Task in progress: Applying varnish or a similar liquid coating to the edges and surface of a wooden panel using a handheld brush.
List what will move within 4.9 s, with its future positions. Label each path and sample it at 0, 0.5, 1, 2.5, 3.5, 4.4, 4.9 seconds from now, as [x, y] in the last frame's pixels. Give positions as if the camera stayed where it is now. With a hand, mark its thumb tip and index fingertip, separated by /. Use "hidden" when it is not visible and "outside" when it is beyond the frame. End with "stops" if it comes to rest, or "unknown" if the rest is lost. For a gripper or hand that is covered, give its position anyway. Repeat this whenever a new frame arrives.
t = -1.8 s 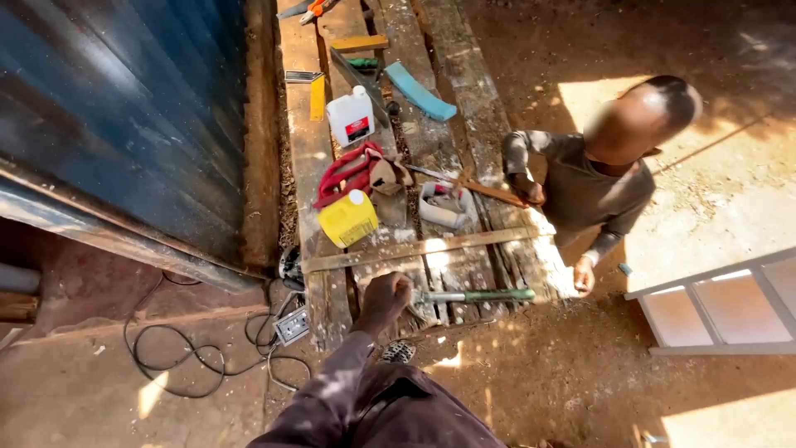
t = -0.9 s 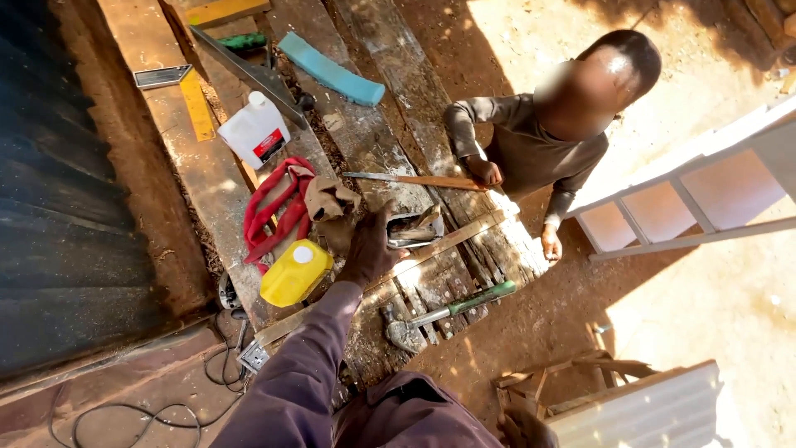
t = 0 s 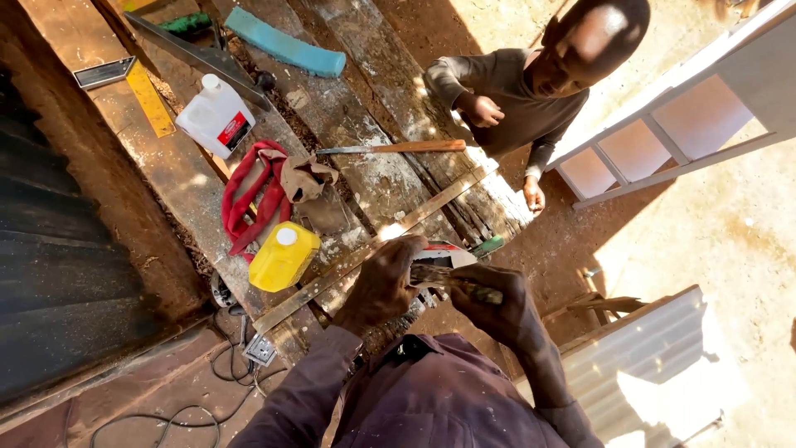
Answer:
white cut-open plastic container: [438, 260] [454, 279] [473, 310] outside outside outside outside
wide paint-stained brush: [450, 280] [491, 312] [529, 307] outside outside outside outside
left hand: [417, 282]/[425, 247] [422, 288]/[443, 262] [465, 324]/[482, 280] outside outside outside outside/[489, 438]
right hand: [444, 291]/[446, 278] [489, 323]/[488, 312] [535, 307]/[536, 301] outside outside outside outside

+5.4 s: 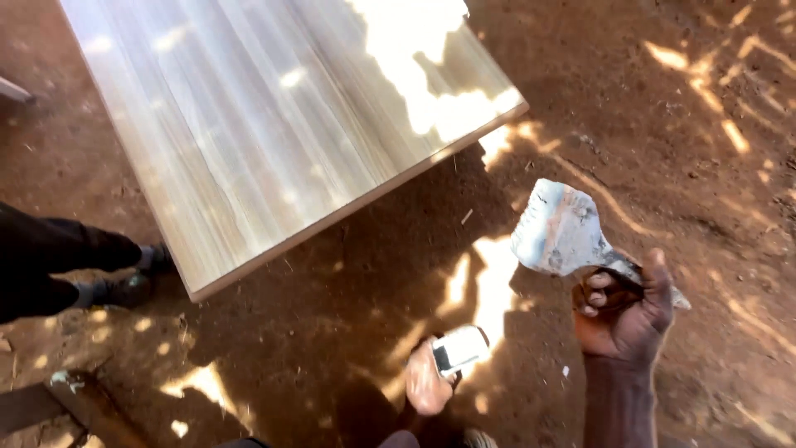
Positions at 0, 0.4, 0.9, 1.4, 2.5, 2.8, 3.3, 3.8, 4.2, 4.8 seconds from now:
white cut-open plastic container: [460, 351] [470, 366] [474, 402] stops
wide paint-stained brush: [591, 246] [534, 195] [569, 161] [569, 169] [505, 220] [537, 176] [515, 167] [542, 188] [476, 219] [478, 229]
left hand: [456, 374]/[441, 339] [451, 385]/[426, 326] [341, 289]/[329, 276] [328, 286]/[316, 273] [339, 294]/[325, 282] [333, 307]/[323, 291] [334, 313]/[320, 297] [342, 313]/[327, 304] [341, 316]/[328, 317] [333, 322]/[320, 315]
right hand: [655, 255]/[611, 280] [582, 220]/[551, 207] [605, 188]/[573, 187] [605, 201]/[585, 190] [535, 250]/[523, 219] [575, 210]/[550, 190] [539, 199]/[525, 181] [561, 213]/[560, 187] [466, 254]/[491, 224] [514, 265]/[499, 235]

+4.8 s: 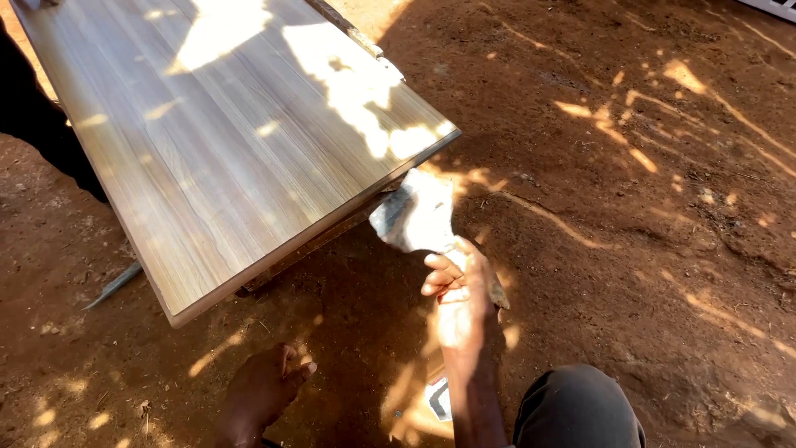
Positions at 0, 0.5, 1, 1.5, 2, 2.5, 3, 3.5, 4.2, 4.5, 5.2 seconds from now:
wide paint-stained brush: [437, 236] [434, 211] [456, 232] [375, 271] [423, 259] [493, 190] [480, 202] [515, 176] [507, 171] [497, 173] [504, 166]
left hand: [311, 364]/[298, 362] [309, 377]/[293, 367] [319, 368]/[303, 360] [315, 365]/[303, 368] [310, 366]/[299, 366] [332, 357]/[315, 361] [334, 359]/[316, 361] [340, 351]/[319, 364] [334, 356]/[319, 361] [333, 355]/[309, 372] [332, 354]/[316, 367]
right hand: [474, 262]/[457, 241] [463, 236]/[447, 221] [479, 259]/[474, 237] [386, 301]/[387, 273] [435, 280]/[435, 256] [510, 204]/[509, 188] [483, 226]/[490, 206] [514, 182]/[523, 165] [499, 190]/[513, 164] [491, 196]/[499, 169] [502, 191]/[507, 162]

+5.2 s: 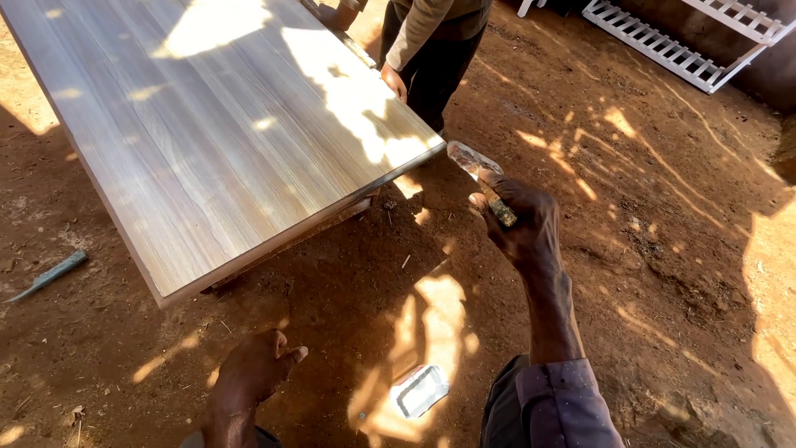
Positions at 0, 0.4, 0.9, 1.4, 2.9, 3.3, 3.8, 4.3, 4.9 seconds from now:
wide paint-stained brush: [483, 178] [481, 177] [481, 173] [478, 175] [480, 173] [465, 185] [443, 203] [427, 214] [490, 186]
left hand: [303, 350]/[284, 364] [304, 350]/[272, 368] [306, 351]/[285, 366] [310, 349]/[277, 359] [304, 349]/[283, 364] [306, 349]/[288, 359] [304, 349]/[287, 349] [306, 349]/[286, 361] [297, 349]/[284, 337]
right hand: [479, 200]/[485, 174] [477, 197]/[493, 214] [473, 205]/[480, 176] [483, 191]/[479, 174] [486, 185]/[483, 173] [472, 204]/[472, 184] [452, 221]/[444, 205] [441, 234]/[436, 215] [509, 192]/[503, 192]

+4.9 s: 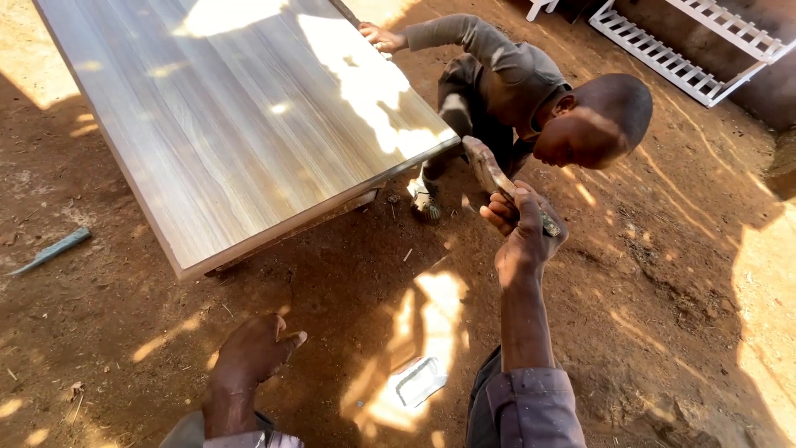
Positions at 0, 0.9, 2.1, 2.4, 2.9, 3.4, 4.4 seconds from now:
wide paint-stained brush: [501, 182] [413, 236] [384, 226] [386, 231] [409, 235] [368, 274] [448, 242]
left hand: [303, 335]/[288, 323] [293, 338]/[273, 338] [217, 288]/[214, 300] [230, 307]/[226, 304] [255, 311]/[244, 310] [261, 302]/[237, 321] [265, 305]/[247, 325]
right hand: [521, 189]/[514, 188] [439, 262]/[425, 244] [408, 256]/[390, 238] [413, 258]/[396, 243] [411, 255]/[417, 244] [380, 295]/[383, 277] [465, 252]/[450, 259]

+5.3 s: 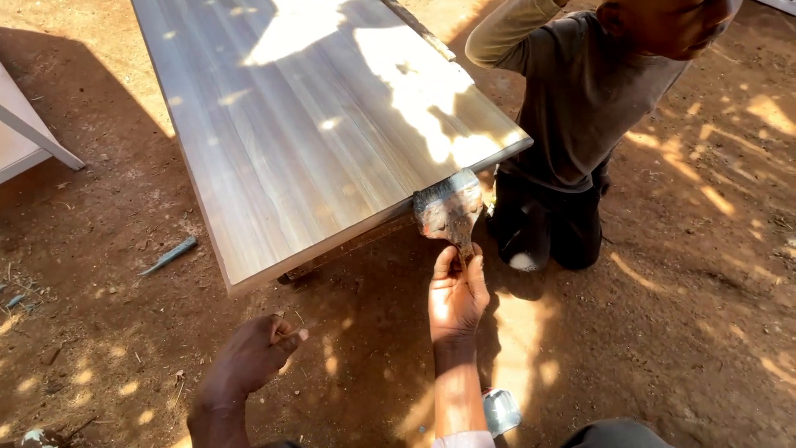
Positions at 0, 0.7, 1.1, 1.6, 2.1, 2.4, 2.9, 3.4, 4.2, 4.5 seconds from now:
wide paint-stained brush: [456, 228] [494, 252] [454, 268] [449, 277] [516, 227] [462, 259] [480, 248] [533, 226] [533, 210] [518, 221]
left hand: [299, 338]/[294, 343] [315, 323]/[305, 340] [326, 321]/[313, 340] [326, 322]/[316, 336] [326, 330]/[319, 337] [328, 328]/[320, 336] [318, 331]/[312, 342] [318, 330]/[312, 338] [315, 331]/[310, 340] [321, 329]/[315, 337]
right hand: [479, 259]/[474, 246] [511, 282]/[517, 273] [448, 295]/[468, 272] [458, 301]/[463, 275] [509, 243]/[523, 229] [460, 276]/[459, 264] [491, 269]/[489, 248] [551, 234]/[561, 229] [563, 224]/[566, 230] [545, 228]/[546, 238]

